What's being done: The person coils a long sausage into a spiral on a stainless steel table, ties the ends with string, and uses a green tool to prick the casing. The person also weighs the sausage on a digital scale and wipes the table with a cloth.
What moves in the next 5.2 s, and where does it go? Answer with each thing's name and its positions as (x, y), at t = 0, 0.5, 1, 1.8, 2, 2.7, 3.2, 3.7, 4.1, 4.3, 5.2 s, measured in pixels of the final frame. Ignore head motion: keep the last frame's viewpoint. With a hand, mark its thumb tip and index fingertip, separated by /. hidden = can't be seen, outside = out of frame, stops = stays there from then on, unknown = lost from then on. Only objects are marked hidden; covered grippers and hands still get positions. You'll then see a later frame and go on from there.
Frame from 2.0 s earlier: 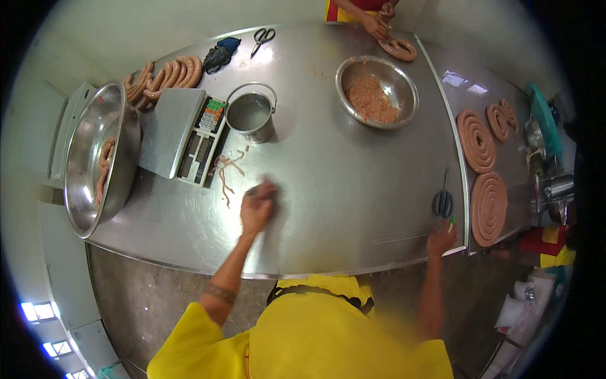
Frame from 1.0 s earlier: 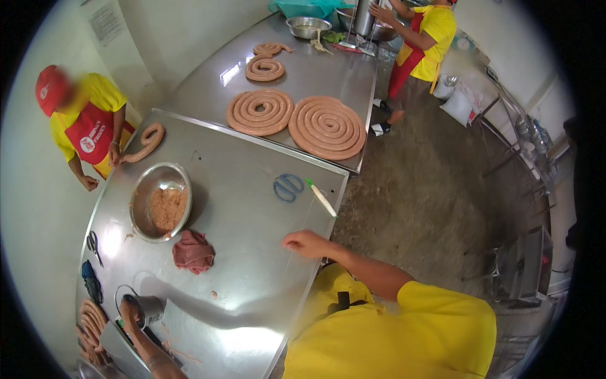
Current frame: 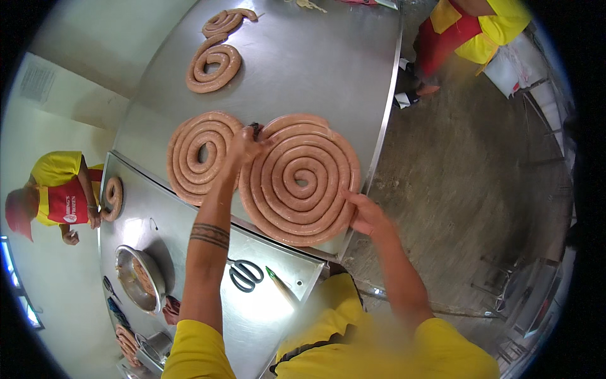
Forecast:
large coiled sausage: (300, 180) (296, 180) (208, 325) (204, 342) (208, 342) (212, 337) (216, 345) (213, 348) (204, 350) (208, 344) (213, 339)
left hand: (274, 143)/(259, 129) (268, 157)/(277, 150) (195, 341)/(188, 313) (206, 351)/(199, 347) (210, 352)/(209, 349) (229, 338)/(211, 330) (242, 343)/(227, 332) (226, 352)/(226, 350) (220, 351)/(222, 348) (229, 346)/(231, 346) (238, 363)/(230, 357)
right hand: (345, 185)/(335, 186) (321, 176)/(312, 169) (237, 332)/(221, 314) (235, 340)/(223, 341) (245, 350)/(233, 349) (215, 310)/(204, 300) (251, 340)/(235, 334) (265, 352)/(248, 349) (188, 355)/(187, 346) (158, 335)/(157, 331) (247, 322)/(232, 311)

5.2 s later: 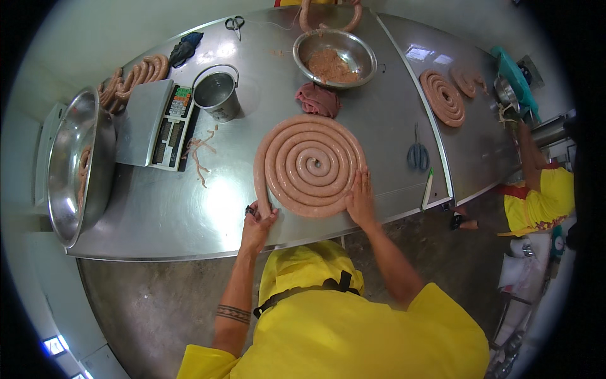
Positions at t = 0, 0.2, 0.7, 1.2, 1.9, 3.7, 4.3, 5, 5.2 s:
green-tipped white string spool: (427, 189) (427, 189) (427, 189) (427, 189) (427, 189) (273, 261) (271, 110) (272, 191) (214, 192)
left hand: (274, 215)/(265, 202) (271, 221)/(267, 216) (276, 229)/(278, 228) (271, 226)/(285, 224) (248, 164)/(265, 180) (249, 189)/(255, 201) (251, 197)/(259, 207) (235, 196)/(235, 192) (234, 196)/(235, 195)
right hand: (354, 187)/(361, 166) (349, 188)/(355, 166) (281, 221)/(282, 223) (278, 228)/(277, 236) (255, 210)/(262, 215) (277, 266)/(277, 261) (275, 102)/(274, 105) (279, 197)/(275, 182) (225, 199)/(218, 193)

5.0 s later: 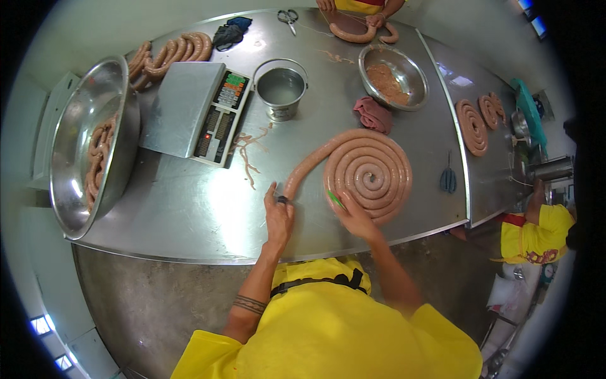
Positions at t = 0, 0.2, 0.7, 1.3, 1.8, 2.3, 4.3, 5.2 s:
green-tipped white string spool: (341, 204) (283, 200) (419, 198) (319, 193) (300, 181) (391, 188) (391, 152) (450, 188)
left hand: (285, 201)/(283, 196) (285, 201)/(284, 200) (289, 196)/(286, 202) (297, 195)/(291, 202) (283, 203)/(281, 199) (288, 189)/(287, 196) (295, 196)/(293, 205) (290, 219)/(286, 228)
right hand: (335, 208)/(333, 192) (283, 205)/(275, 198) (403, 192)/(398, 186) (326, 192)/(322, 184) (291, 202)/(286, 191) (385, 168)/(377, 175) (370, 175)/(362, 169) (438, 186)/(445, 185)

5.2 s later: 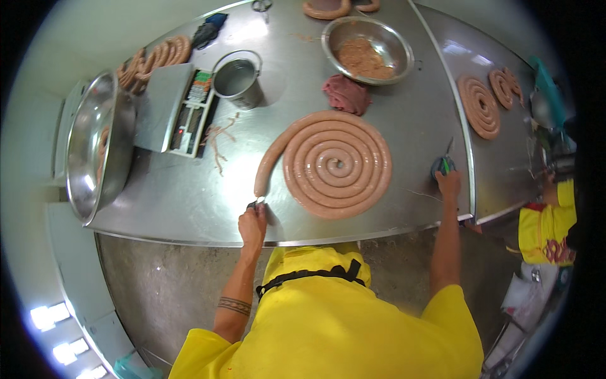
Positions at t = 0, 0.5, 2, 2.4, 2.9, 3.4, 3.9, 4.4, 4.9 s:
large coiled sausage: (335, 164) (336, 163) (340, 163) (340, 165) (335, 166) (307, 163) (315, 159) (333, 165) (331, 164)
green-tipped white string spool: (448, 176) (350, 224) (297, 234) (382, 212) (427, 189) (340, 134) (427, 226) (378, 232) (263, 160)
blue-handled scissors: (443, 164) (345, 196) (264, 211) (376, 195) (442, 168) stops
left hand: (262, 205)/(260, 213) (259, 213)/(257, 223) (255, 197)/(257, 197) (220, 146)/(219, 146) (273, 174)/(268, 172) (320, 220)/(317, 229) (282, 174)/(293, 172) (289, 189)/(294, 196) (258, 187)/(280, 188)
right hand: (439, 172)/(448, 172) (337, 212)/(336, 209) (278, 208)/(285, 227) (376, 193)/(376, 196) (414, 181)/(424, 179) (332, 134)/(341, 118) (419, 210)/(420, 206) (371, 218)/(382, 214) (257, 156)/(256, 153)

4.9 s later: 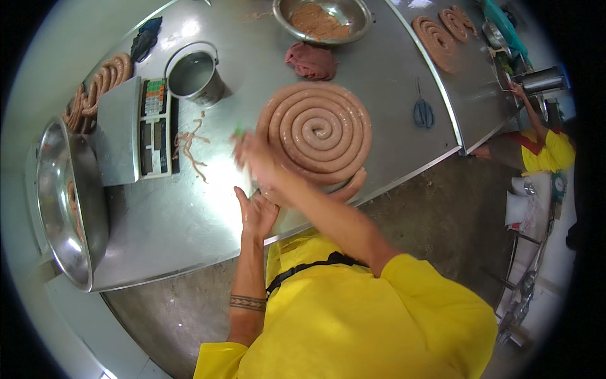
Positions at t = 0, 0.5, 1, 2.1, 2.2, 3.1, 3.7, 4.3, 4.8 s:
large coiled sausage: (316, 135) (316, 138) (317, 133) (316, 135) (317, 136) (315, 138) (313, 141) (314, 144) (287, 146)
green-tipped white string spool: (246, 152) (379, 130) (238, 146) (249, 192) (293, 133) (254, 182) (237, 194) (462, 98) (319, 108)
left hand: (250, 182)/(272, 176) (272, 177)/(279, 184) (246, 183)/(269, 183) (256, 182)/(256, 182) (255, 180)/(256, 183) (251, 185)/(254, 185) (238, 201)/(235, 196) (258, 194)/(257, 199) (267, 217)/(277, 215)
right hand: (239, 149)/(237, 147) (369, 121)/(360, 120) (215, 137)/(217, 135) (243, 193)/(239, 184) (308, 114)/(294, 104) (263, 182)/(253, 169) (253, 194)/(242, 184) (470, 82)/(459, 76) (304, 117)/(313, 97)

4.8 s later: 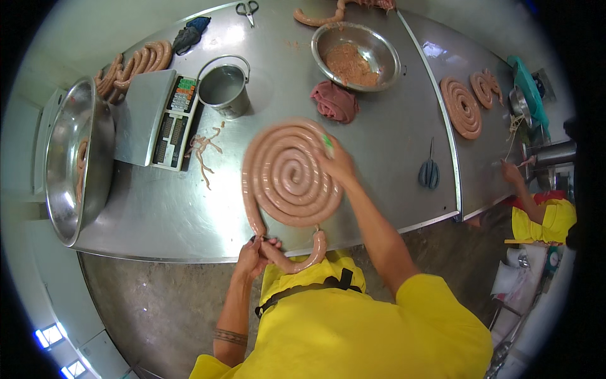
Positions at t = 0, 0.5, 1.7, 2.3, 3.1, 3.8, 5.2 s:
large coiled sausage: (293, 175) (244, 181) (246, 188) (247, 184) (267, 189) (270, 192) (269, 196)
green-tipped white string spool: (330, 148) (442, 116) (412, 104) (328, 182) (400, 272) (369, 195) (459, 249)
left hand: (257, 235)/(266, 237) (292, 216)/(305, 212) (320, 219)/(322, 217) (316, 226)/(315, 223) (335, 197)/(335, 196) (341, 184)/(334, 194) (346, 203)/(348, 208)
right hand: (315, 153)/(329, 135) (436, 106)/(422, 90) (384, 133)/(379, 114) (316, 192)/(328, 182) (399, 259)/(399, 254) (361, 193)/(353, 193) (453, 225)/(444, 219)

